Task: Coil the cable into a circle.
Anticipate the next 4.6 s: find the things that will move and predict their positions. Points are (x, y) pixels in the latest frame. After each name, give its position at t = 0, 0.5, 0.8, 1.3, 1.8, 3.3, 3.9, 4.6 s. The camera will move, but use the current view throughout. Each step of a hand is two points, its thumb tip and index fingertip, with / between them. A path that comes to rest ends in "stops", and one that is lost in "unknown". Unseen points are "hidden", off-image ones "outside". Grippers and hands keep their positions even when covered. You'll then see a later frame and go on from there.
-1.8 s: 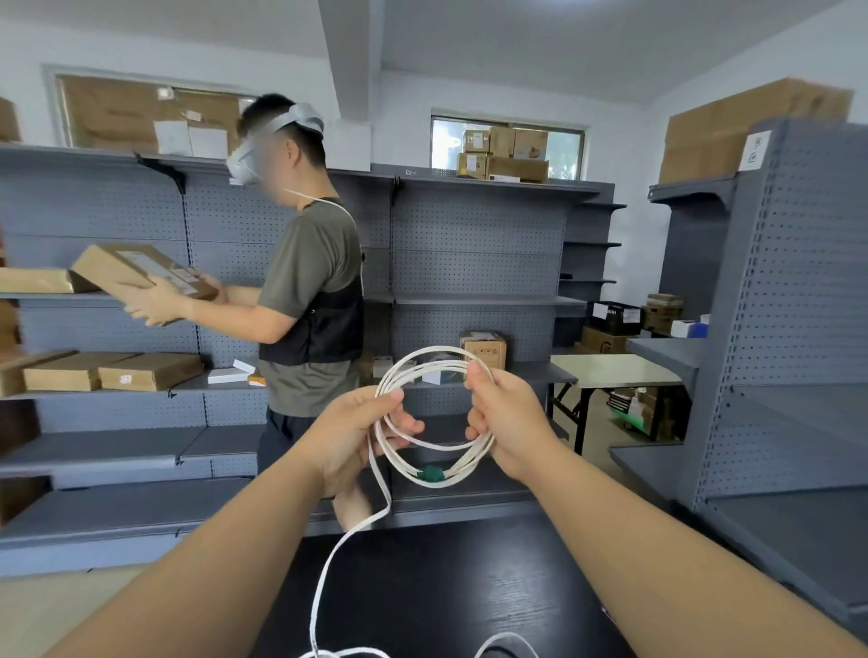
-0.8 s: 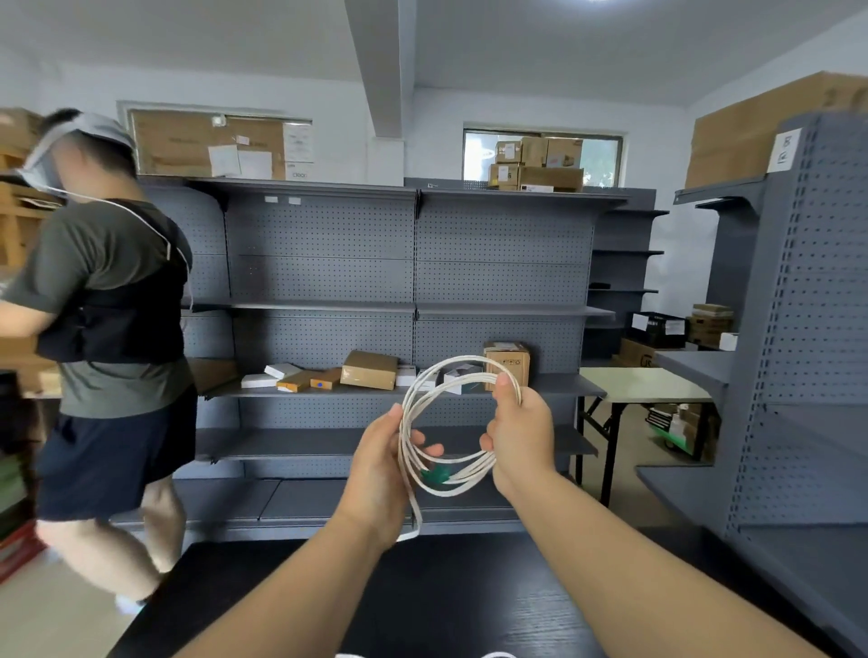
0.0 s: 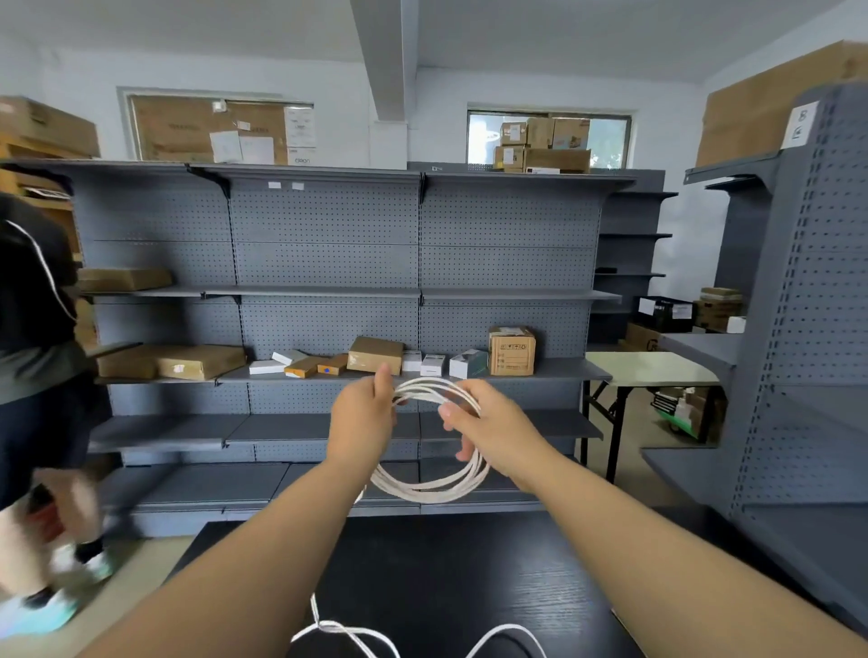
white cable with green connector: (429, 441) (394, 466) (386, 462) (392, 440) (387, 432) (409, 432) stops
left hand: (378, 362)/(391, 411) (377, 370)/(374, 426) (347, 370)/(372, 428) (352, 377)/(362, 419) (364, 367)/(356, 402) (395, 370)/(394, 401) (383, 378)/(382, 411) (389, 375)/(393, 403)
right hand: (441, 402)/(443, 398) (405, 397)/(402, 432) (412, 396)/(407, 429) (437, 396)/(419, 425) (395, 390)/(406, 388) (426, 388)/(428, 386) (424, 386)/(433, 375) (436, 381)/(435, 370)

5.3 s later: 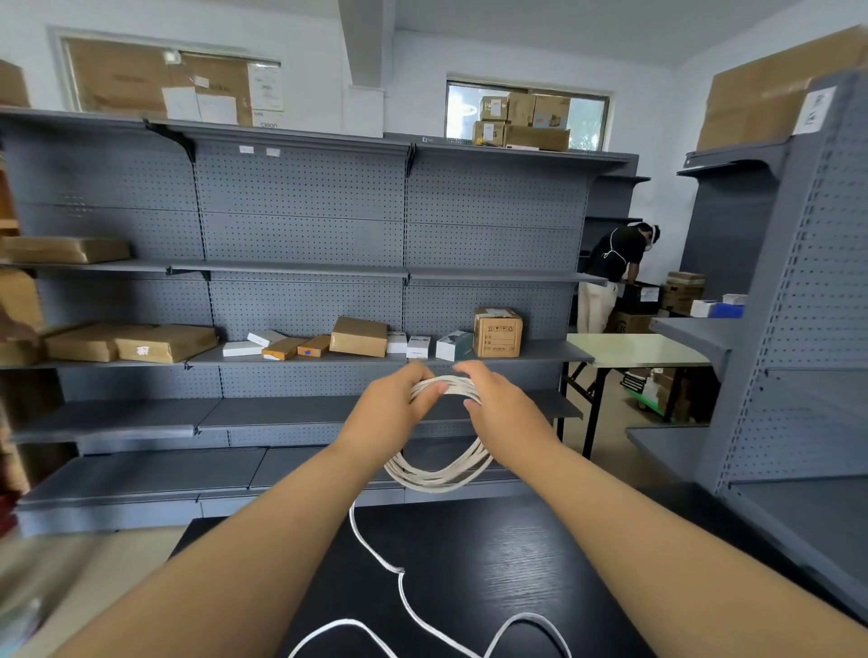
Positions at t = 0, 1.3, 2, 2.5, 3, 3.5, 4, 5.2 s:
white cable with green connector: (439, 434) (439, 434) (444, 422) (447, 431) (451, 426) (445, 420) (425, 435) (475, 448)
left hand: (440, 377)/(431, 389) (410, 371)/(419, 400) (424, 367)/(418, 397) (420, 368)/(421, 389) (419, 363)/(428, 378) (406, 360)/(414, 370) (432, 369)/(429, 372) (488, 379)/(473, 409)
right hand: (464, 395)/(449, 367) (454, 384)/(452, 372) (465, 378)/(447, 357) (464, 385)/(444, 367) (475, 371)/(459, 356) (471, 377)/(465, 361) (442, 382)/(444, 379) (498, 402)/(483, 385)

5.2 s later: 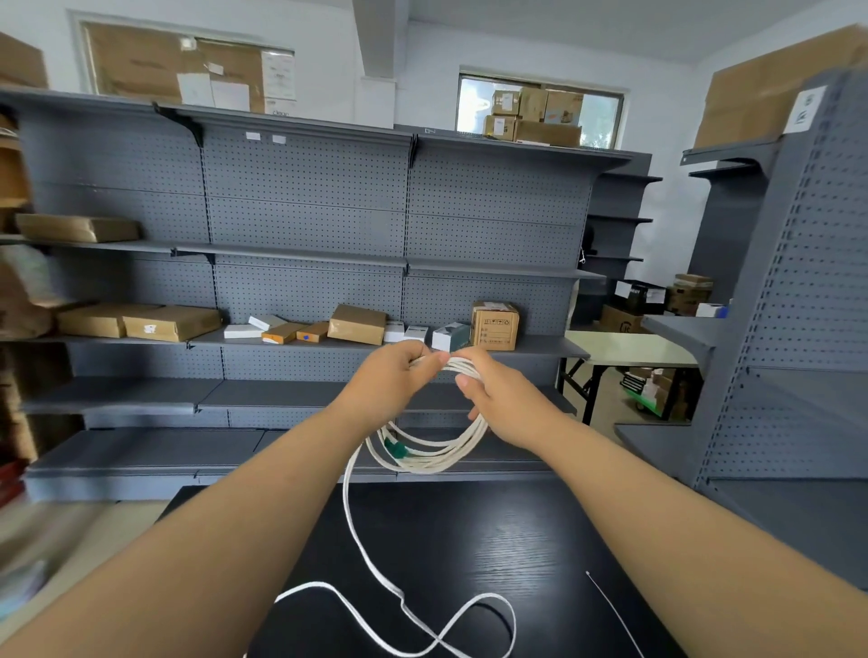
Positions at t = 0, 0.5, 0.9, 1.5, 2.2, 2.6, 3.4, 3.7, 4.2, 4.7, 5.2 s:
white cable with green connector: (430, 415) (419, 437) (413, 410) (370, 396) (335, 428) (318, 435) (324, 430) (329, 432) (345, 426) (345, 431) (353, 417)
left hand: (445, 351)/(428, 378) (448, 375)/(428, 400) (390, 352)/(404, 392) (325, 331)/(343, 354) (316, 361)/(322, 402) (328, 359)/(301, 396) (332, 353)/(322, 387) (341, 352)/(325, 384) (344, 358)/(331, 391) (357, 358)/(335, 391) (349, 356)/(332, 386)
right hand: (455, 375)/(444, 359) (445, 395)/(447, 392) (450, 370)/(449, 380) (395, 363)/(400, 351) (365, 382)/(370, 383) (343, 394)/(347, 385) (339, 396)/(351, 372) (361, 395)/(361, 381) (374, 386)/(384, 358) (378, 386)/(376, 375) (402, 389)/(406, 367)

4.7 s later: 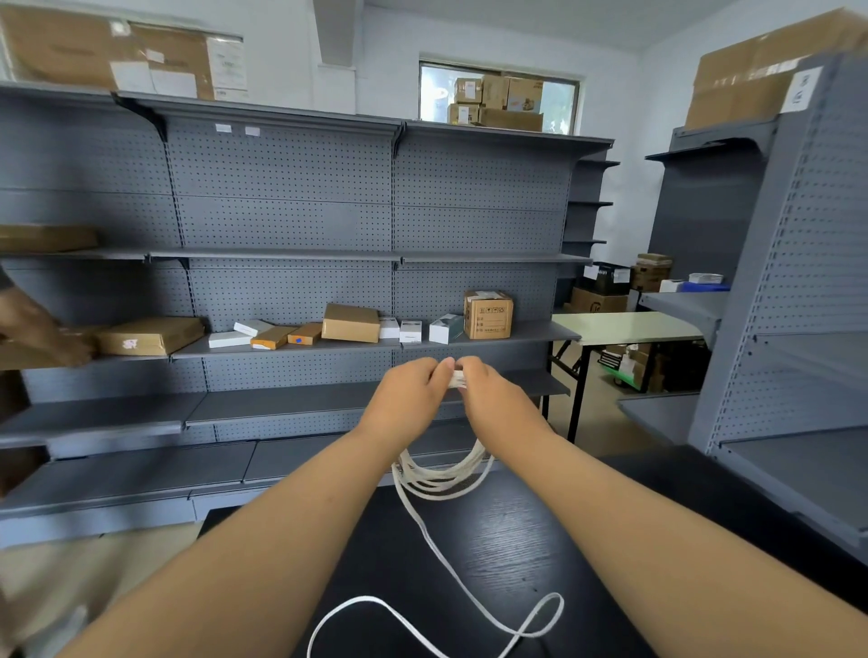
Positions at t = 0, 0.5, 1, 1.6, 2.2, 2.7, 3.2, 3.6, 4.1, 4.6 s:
white cable with green connector: (442, 433) (446, 417) (439, 414) (433, 403) (438, 386) (437, 384) (446, 384) (447, 371) (459, 371) (472, 379)
left hand: (449, 355)/(434, 391) (441, 353)/(427, 386) (446, 361)/(429, 381) (423, 347)/(403, 375) (407, 354)/(409, 372) (403, 354)/(407, 374) (418, 389)/(414, 417) (404, 360)/(417, 373) (438, 360)/(435, 379) (396, 360)/(406, 394)
right hand: (466, 383)/(459, 372) (487, 384)/(485, 361) (474, 373)/(469, 373) (462, 379)/(456, 355) (479, 378)/(475, 365) (468, 368)/(461, 375) (483, 363)/(476, 369) (486, 361)/(477, 369) (505, 369)/(494, 374) (518, 362)/(509, 364)

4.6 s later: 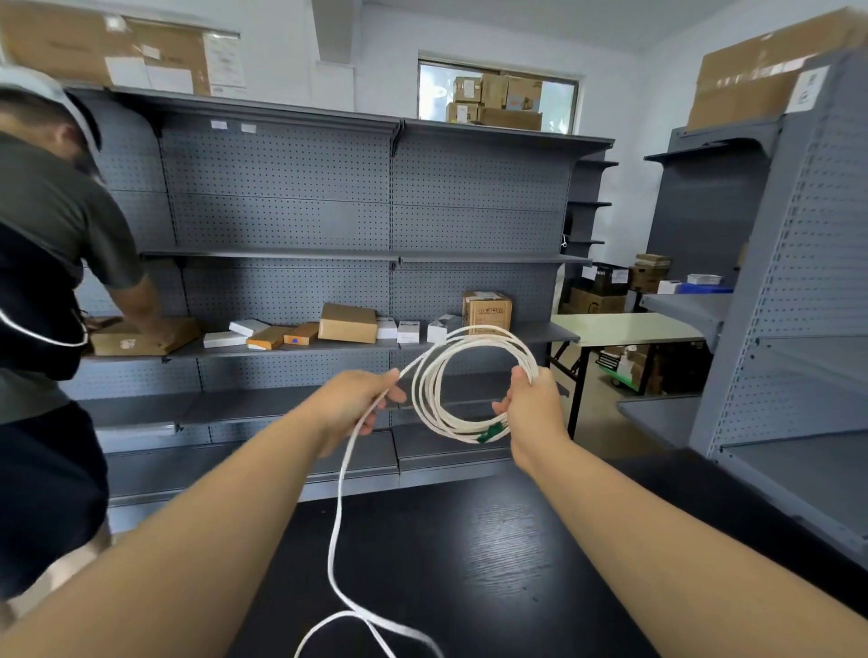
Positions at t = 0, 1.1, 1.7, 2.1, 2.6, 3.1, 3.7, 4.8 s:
white cable with green connector: (473, 385) (478, 353) (451, 374) (436, 403) (472, 394) (499, 363) (522, 374) (518, 384)
left hand: (394, 365)/(404, 402) (407, 340)/(435, 353) (398, 317)/(409, 348) (433, 332)/(419, 354) (415, 342)/(412, 393) (470, 336)/(468, 363) (522, 329)/(501, 335) (515, 340)/(506, 344)
right hand: (520, 368)/(512, 370) (517, 369)/(506, 369) (464, 362)/(477, 342) (453, 368)/(449, 360) (499, 357)/(492, 365) (532, 339)/(525, 342) (532, 347)/(527, 317) (520, 362)/(515, 323)

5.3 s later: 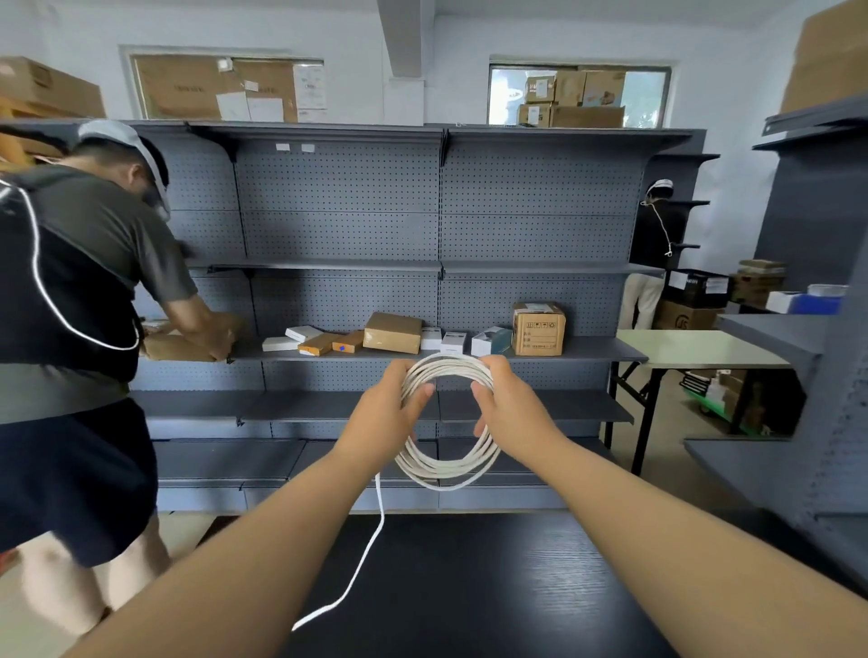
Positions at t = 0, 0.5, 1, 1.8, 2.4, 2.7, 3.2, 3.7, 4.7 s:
white cable with green connector: (448, 422) (416, 437) (412, 442) (428, 431) (437, 422) (433, 423) (430, 410) (432, 415) (447, 413)
left hand: (431, 381)/(425, 381) (407, 388)/(400, 379) (391, 393)/(393, 392) (401, 366)/(397, 394) (405, 365)/(403, 386) (423, 364)/(408, 378) (411, 365)/(411, 385) (432, 364)/(412, 365) (435, 371)/(409, 388)
right hand: (471, 378)/(469, 365) (449, 396)/(439, 375) (450, 407)/(429, 369) (446, 384)/(448, 368) (458, 379)/(459, 349) (460, 393)/(448, 357) (472, 378)/(465, 359) (475, 386)/(461, 357) (505, 387)/(481, 357)

